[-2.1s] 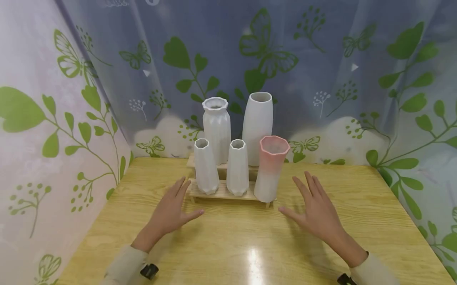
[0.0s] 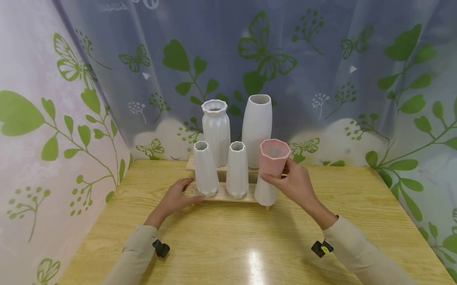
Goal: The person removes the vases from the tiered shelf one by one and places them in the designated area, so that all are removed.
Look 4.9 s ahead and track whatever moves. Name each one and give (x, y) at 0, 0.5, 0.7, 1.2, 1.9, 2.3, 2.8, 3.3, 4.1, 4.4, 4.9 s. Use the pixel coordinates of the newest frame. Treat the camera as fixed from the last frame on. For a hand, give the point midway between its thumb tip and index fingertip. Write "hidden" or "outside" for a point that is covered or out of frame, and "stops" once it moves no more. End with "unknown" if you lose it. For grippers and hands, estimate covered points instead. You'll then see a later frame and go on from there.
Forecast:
pink and white vase: (271, 172) (281, 170) (287, 169) (312, 168) (333, 167) (343, 166) (354, 163) (359, 162) (363, 162) stops
right hand: (265, 166) (275, 165) (281, 164) (305, 163) (325, 163) (335, 163) (345, 160) (351, 158) (354, 159) (356, 160) (360, 165)

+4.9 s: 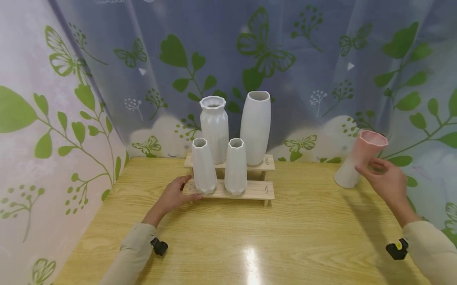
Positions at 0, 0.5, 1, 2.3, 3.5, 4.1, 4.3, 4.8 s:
small white ribbed vase: (236, 166) (236, 166) (236, 166) (236, 166) (235, 166) (238, 167) (241, 167) (255, 167)
right hand: (356, 161) (344, 160) (319, 158) (248, 162) (233, 164) (234, 165) (237, 167) (250, 166)

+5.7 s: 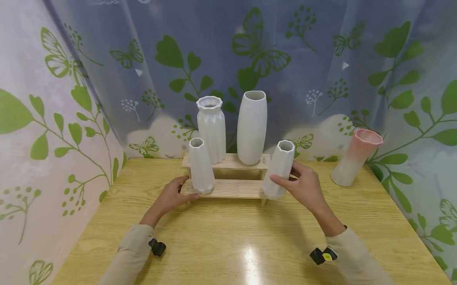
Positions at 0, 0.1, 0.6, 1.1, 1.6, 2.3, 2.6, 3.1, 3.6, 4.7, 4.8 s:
small white ribbed vase: (279, 169) (283, 169) (299, 169) (314, 163) (321, 159) (324, 159) stops
right hand: (273, 169) (276, 168) (291, 169) (305, 162) (313, 158) (315, 157) (315, 157) (317, 156) (321, 156) (317, 155) (314, 154)

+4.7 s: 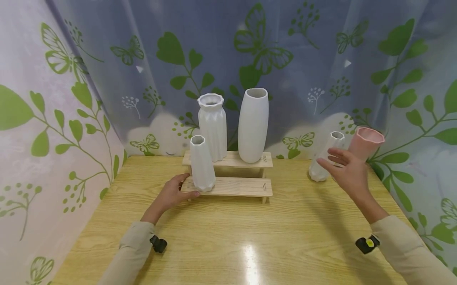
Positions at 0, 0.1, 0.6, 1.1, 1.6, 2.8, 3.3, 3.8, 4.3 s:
right hand: (318, 154) (315, 153) (298, 148) (270, 150) (242, 154) (206, 162) stops

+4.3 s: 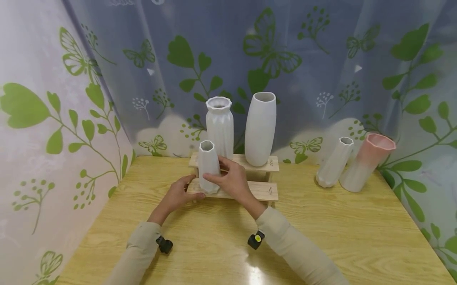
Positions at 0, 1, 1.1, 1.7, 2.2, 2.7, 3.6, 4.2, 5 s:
small white ribbed vase: (208, 167) (233, 167) (236, 168) (260, 167) (281, 169) (296, 166) (303, 161) stops
right hand: (209, 164) (233, 164) (236, 164) (259, 164) (278, 166) (292, 162) (298, 157) stops

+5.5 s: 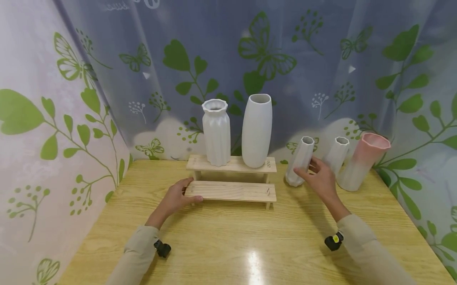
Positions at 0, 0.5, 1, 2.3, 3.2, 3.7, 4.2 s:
right hand: (298, 161) (304, 164) (299, 156) (263, 136) (257, 137) (258, 137) (262, 141)

